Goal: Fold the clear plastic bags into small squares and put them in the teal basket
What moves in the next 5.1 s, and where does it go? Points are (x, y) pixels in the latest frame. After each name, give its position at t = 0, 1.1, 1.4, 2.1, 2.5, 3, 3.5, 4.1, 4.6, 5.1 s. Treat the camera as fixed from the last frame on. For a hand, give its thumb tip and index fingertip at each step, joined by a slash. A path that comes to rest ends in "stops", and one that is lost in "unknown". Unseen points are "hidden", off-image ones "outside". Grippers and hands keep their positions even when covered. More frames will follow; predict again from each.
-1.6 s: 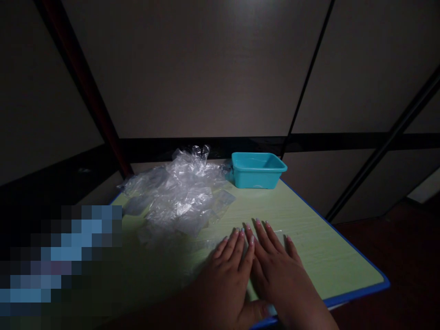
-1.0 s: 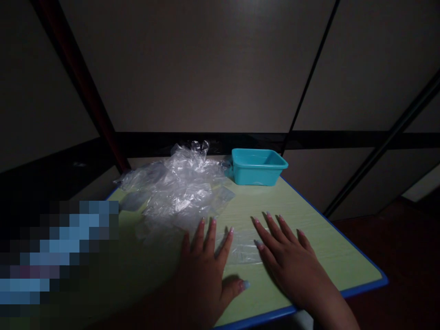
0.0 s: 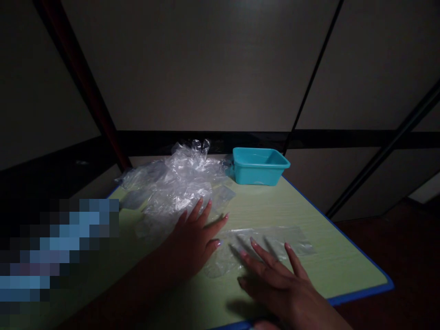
left hand: (215, 240)/(227, 217) (223, 253)/(233, 218) stops
right hand: outside/(235, 287) (250, 298)/(235, 280) (240, 304)/(228, 283) (230, 310)/(224, 286) (227, 301)/(222, 271) (234, 302)/(227, 285) (247, 292)/(236, 271) (243, 291)/(234, 277) (247, 290)/(231, 274) (237, 300)/(226, 283)

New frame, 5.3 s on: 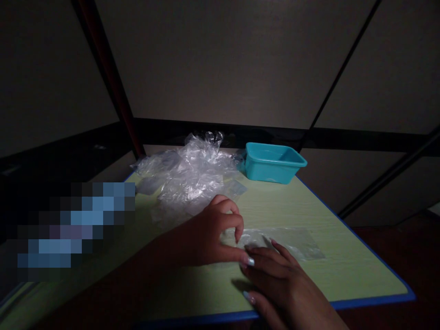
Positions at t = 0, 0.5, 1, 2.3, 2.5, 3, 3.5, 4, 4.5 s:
left hand: (245, 263)/(239, 243) (227, 262)/(231, 260) (224, 256)/(225, 260) (243, 268)/(241, 211) (234, 269)/(235, 209) (220, 277)/(227, 207) (228, 265)/(230, 207) (228, 267)/(230, 207) (226, 265)/(228, 204)
right hand: (253, 291)/(237, 272) (253, 294)/(237, 272) (254, 279)/(236, 254) (249, 292)/(236, 274) (252, 290)/(236, 271) (252, 288)/(235, 268) (251, 295)/(239, 239) (259, 275)/(255, 234) (270, 275)/(264, 234)

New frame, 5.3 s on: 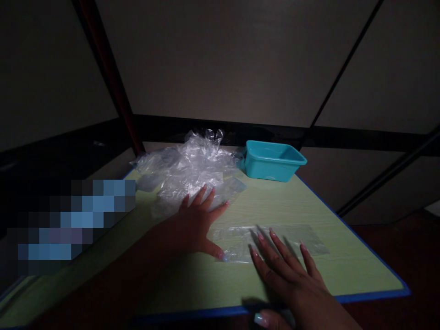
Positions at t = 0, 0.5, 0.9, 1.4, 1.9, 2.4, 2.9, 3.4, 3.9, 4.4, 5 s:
left hand: (226, 260)/(227, 202) (235, 251)/(233, 198) (235, 259)/(233, 205) (261, 268)/(268, 225) (252, 278)/(263, 228) (250, 262)/(270, 247) (247, 263)/(268, 245) (248, 267)/(268, 244) stops
right hand: (259, 313)/(249, 254) (259, 308)/(249, 252) (262, 300)/(250, 251) (294, 264)/(281, 229) (314, 236)/(314, 229) (305, 236)/(323, 246) (310, 239)/(319, 246) (313, 229)/(321, 226) (306, 235)/(308, 224) (294, 256)/(291, 236) (302, 234)/(305, 240)

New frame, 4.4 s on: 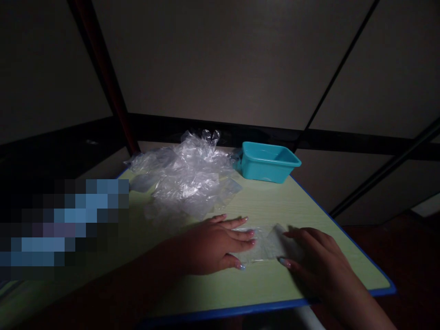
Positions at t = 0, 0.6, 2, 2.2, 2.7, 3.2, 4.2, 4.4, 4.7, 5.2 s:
clear plastic bag: (264, 244) (263, 243) (268, 238) (265, 239) (246, 240) (243, 240) (230, 241) (231, 241) (230, 242) (227, 243)
left hand: (243, 271)/(261, 246) (242, 270)/(262, 246) (244, 270)/(264, 246) (244, 271)/(263, 246) (240, 265)/(248, 230) (238, 253)/(241, 227) (225, 277)/(216, 234) (222, 263)/(215, 231) (220, 248)/(208, 235) (231, 219)/(217, 241)
right hand: (287, 257)/(285, 237) (295, 236)/(299, 241) (292, 221)/(292, 225) (283, 222)/(282, 224) (261, 233)/(258, 229) (258, 234)/(255, 232) (248, 236)/(244, 233) (248, 236)/(243, 233) (245, 237)/(238, 234) (240, 237)/(231, 233)

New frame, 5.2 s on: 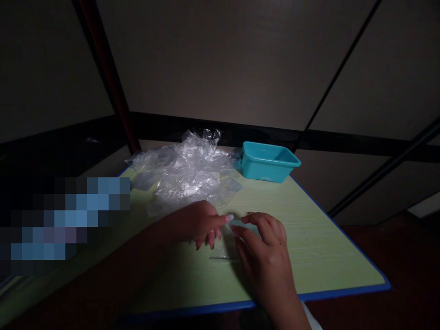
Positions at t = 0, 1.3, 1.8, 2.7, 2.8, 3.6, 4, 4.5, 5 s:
left hand: (232, 217)/(218, 238) (212, 228)/(206, 229) (218, 228)/(210, 223) (222, 225)/(225, 217) (221, 227)/(225, 218) (212, 232)/(220, 228) (208, 237)/(216, 240) (206, 237)/(215, 242) (210, 255)/(214, 241)
right hand: (241, 234)/(232, 230) (265, 237)/(251, 215) (249, 242)/(235, 217) (239, 290)/(227, 274) (238, 291)/(224, 269) (236, 280)/(223, 264) (235, 283)/(223, 265) (235, 282)/(223, 259) (235, 282)/(223, 261)

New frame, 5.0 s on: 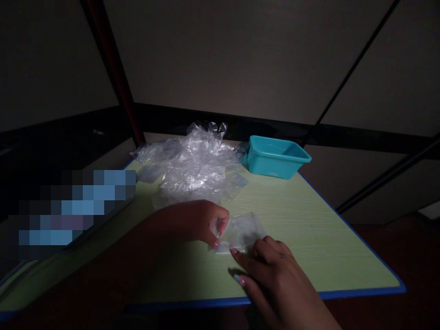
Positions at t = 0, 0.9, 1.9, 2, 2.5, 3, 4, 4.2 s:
left hand: (216, 250)/(220, 236) (215, 239)/(217, 231) (229, 265)/(247, 230) (229, 267)/(247, 232) (236, 245)/(252, 226) (234, 253)/(248, 230) (230, 259)/(246, 232) (229, 260)/(246, 232)

